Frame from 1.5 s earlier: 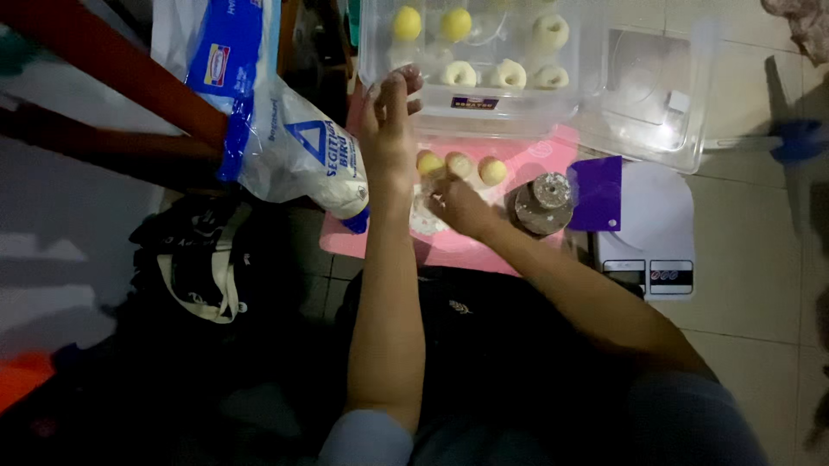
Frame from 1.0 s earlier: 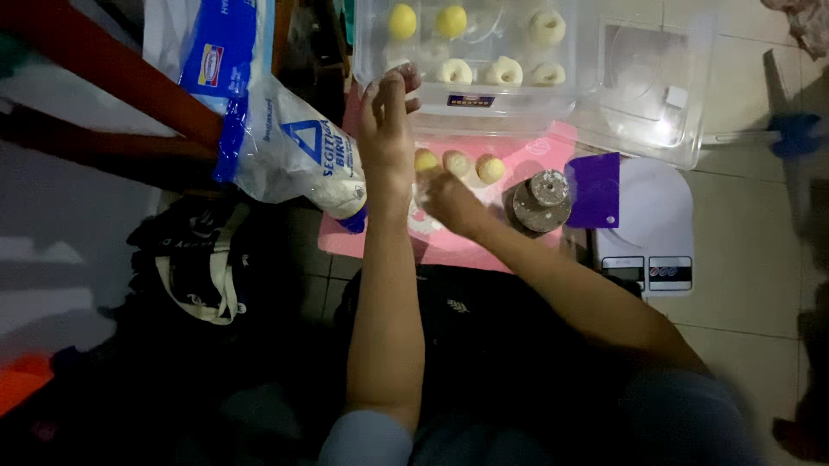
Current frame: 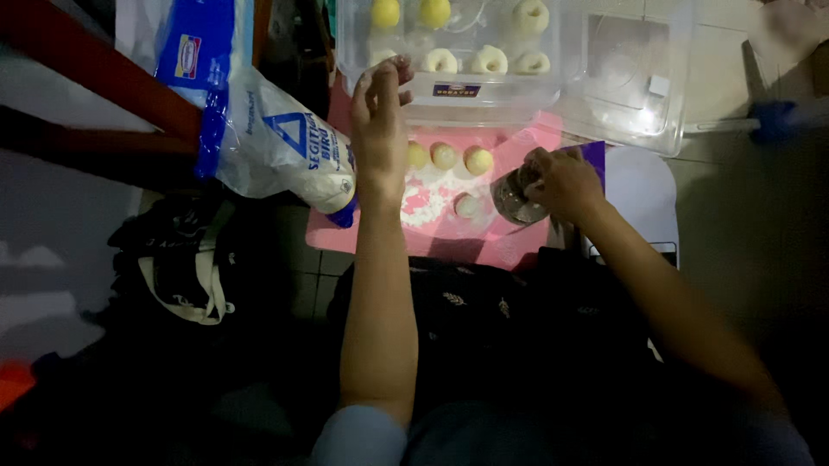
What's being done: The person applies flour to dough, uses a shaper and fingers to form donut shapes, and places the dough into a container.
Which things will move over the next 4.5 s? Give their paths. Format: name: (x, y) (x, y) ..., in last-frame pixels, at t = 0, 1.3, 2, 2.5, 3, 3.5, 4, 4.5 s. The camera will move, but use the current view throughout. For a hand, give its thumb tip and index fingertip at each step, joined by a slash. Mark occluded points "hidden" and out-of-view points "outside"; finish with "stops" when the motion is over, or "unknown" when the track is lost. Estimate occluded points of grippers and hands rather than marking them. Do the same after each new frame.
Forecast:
round clear donut shaper: (530, 183) (477, 191) (474, 200) (474, 205) (477, 185) (471, 206) (464, 209) (469, 202)
right hand: (535, 191)/(532, 162) (465, 204)/(485, 184) (472, 213)/(463, 187) (471, 216)/(469, 191) (468, 199)/(477, 168) (461, 207)/(468, 199) (467, 222)/(459, 202) (465, 220)/(472, 196)

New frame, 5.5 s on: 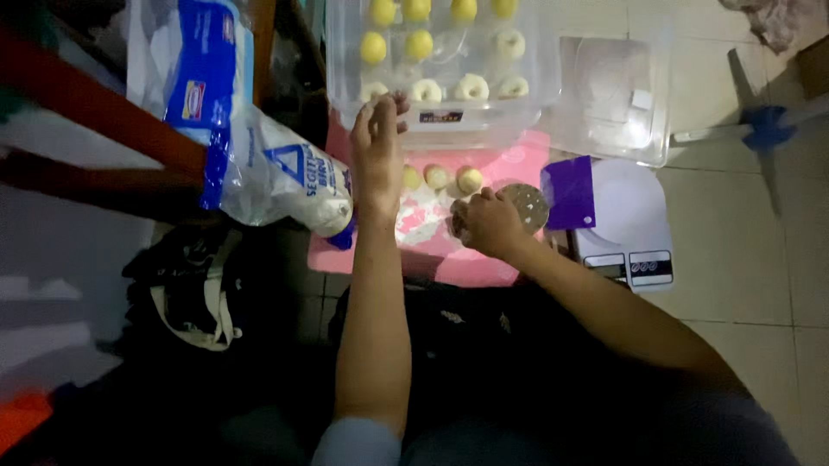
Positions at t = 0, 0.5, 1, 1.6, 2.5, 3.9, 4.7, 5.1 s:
pale dough piece: (463, 230) (463, 230) (463, 230) (463, 230) (463, 230) (476, 157) (505, 146) (497, 136)
round clear donut shaper: (466, 221) (465, 225) (518, 203) (467, 224) (528, 216) stops
left hand: (389, 97)/(402, 93) (384, 98)/(397, 92) (383, 101)/(397, 96) (391, 102)/(408, 95) (394, 103)/(410, 95) (482, 146)/(474, 141) (507, 161)/(486, 159) (513, 170)/(479, 149)
right hand: (464, 231)/(463, 209) (466, 240)/(455, 211) (532, 206)/(524, 179) (456, 229)/(460, 213) (454, 222)/(461, 207) (479, 162)/(481, 167) (501, 142)/(496, 152) (509, 142)/(498, 153)

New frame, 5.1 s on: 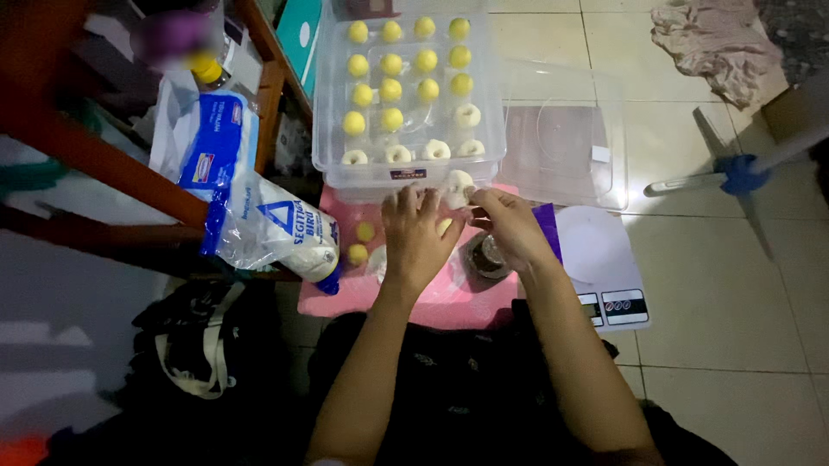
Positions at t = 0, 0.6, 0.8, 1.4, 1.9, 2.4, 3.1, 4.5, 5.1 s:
pale dough piece: (457, 188) (436, 194) (437, 194) (444, 207) (439, 207) (442, 207) (437, 210) (430, 122) hidden
pale dough piece: (390, 120) (390, 120) (390, 120) (390, 120) (390, 120) (390, 120) (390, 120) (390, 120) (395, 88)
left hand: (467, 215)/(436, 198) (448, 199)/(423, 205) (446, 197)/(425, 198) (404, 174)/(436, 170) (400, 154)/(428, 171) (390, 177)/(419, 177) (399, 169)/(437, 166) (336, 165)/(358, 160) (326, 166)/(350, 162)
right hand: (464, 191)/(458, 202) (462, 193)/(457, 177) (463, 188)/(450, 193) (469, 188)/(446, 221) (493, 177)/(441, 215) (492, 181)/(438, 218) (457, 209)/(450, 246) (425, 117)/(431, 107) (402, 97)/(402, 93)

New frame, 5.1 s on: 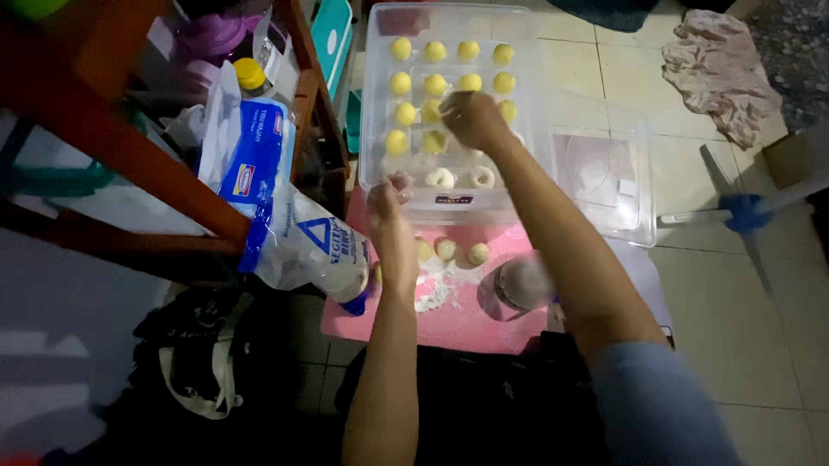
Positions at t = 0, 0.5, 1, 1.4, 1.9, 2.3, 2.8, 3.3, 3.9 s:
pale dough piece: (448, 109) (435, 120) (437, 274) (438, 285) (447, 284) (447, 283) (444, 279) (446, 271) (438, 270)
left hand: (384, 186)/(407, 182) (374, 180)/(392, 176) (366, 179)/(388, 173) (375, 178)/(400, 176) (376, 178)/(393, 171) (378, 178)/(399, 171) (381, 179)/(399, 172) stops
right hand: (446, 116)/(445, 112) (437, 130)/(433, 128) (449, 277)/(449, 288) (436, 297)/(433, 277) (459, 288)/(433, 286) (453, 283)/(446, 272) (440, 285)/(442, 279) (446, 271)/(451, 269) (432, 269)/(437, 264)

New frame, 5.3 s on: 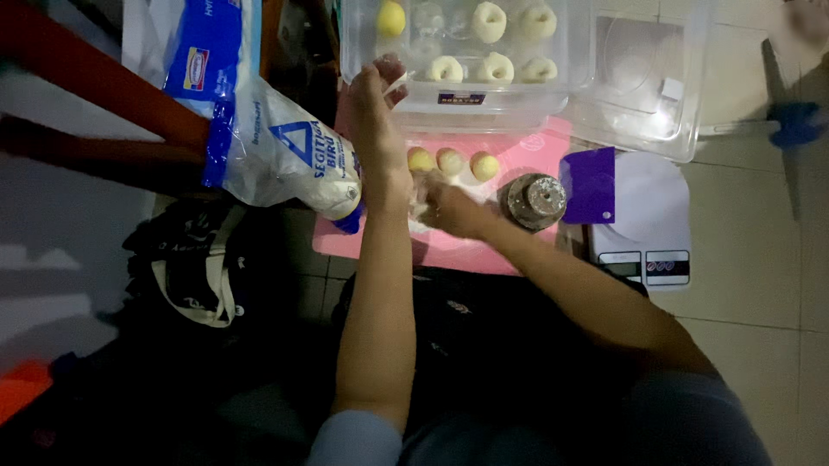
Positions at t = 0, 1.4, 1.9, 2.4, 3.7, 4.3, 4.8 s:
pale dough piece: (422, 202) hidden hidden hidden hidden (470, 209) (465, 212)
round clear donut shaper: (544, 195) (476, 210) (476, 210) (476, 215) (475, 207) (538, 187) (552, 226)
left hand: (368, 73)/(393, 61) (384, 72)/(411, 56) (387, 75)/(411, 58) stops
right hand: (426, 216)/(425, 205) (481, 216)/(474, 204) (472, 225)/(470, 185) (473, 235)/(470, 197) (472, 230)/(465, 193) (518, 187)/(525, 161) (475, 216)/(464, 216)

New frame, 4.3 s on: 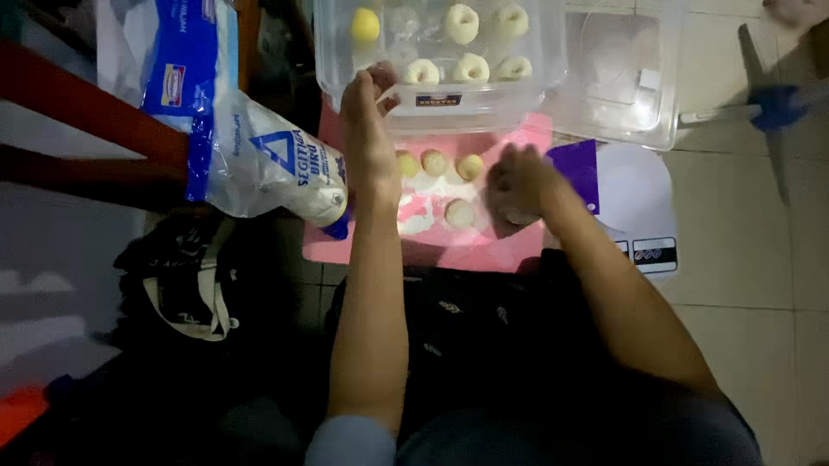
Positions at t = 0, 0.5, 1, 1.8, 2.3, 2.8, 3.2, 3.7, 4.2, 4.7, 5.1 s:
pale dough piece: (459, 212) (454, 216) (457, 219) (466, 186) (482, 176) (473, 159) (466, 156) (485, 157) (480, 172) (480, 181) (482, 168)
round clear donut shaper: (516, 188) (530, 227) stops
left hand: (361, 81)/(390, 70) (366, 84)/(389, 73) (372, 85)/(396, 72) (451, 159)/(457, 167) (480, 184)/(470, 175) (478, 174)/(455, 161) (473, 167)/(451, 159) (485, 148)/(461, 135) (461, 161)/(453, 145) (464, 135)/(444, 152) (466, 142)/(452, 176)
right hand: (504, 188)/(509, 162) (464, 218)/(453, 219) (460, 223)/(463, 217) (469, 191)/(467, 184) (474, 175)/(483, 191) (486, 155)/(481, 170) (500, 158)/(482, 163) (522, 139)/(493, 155) (551, 132)/(480, 174) (531, 147)/(488, 203) (552, 133)/(472, 165)

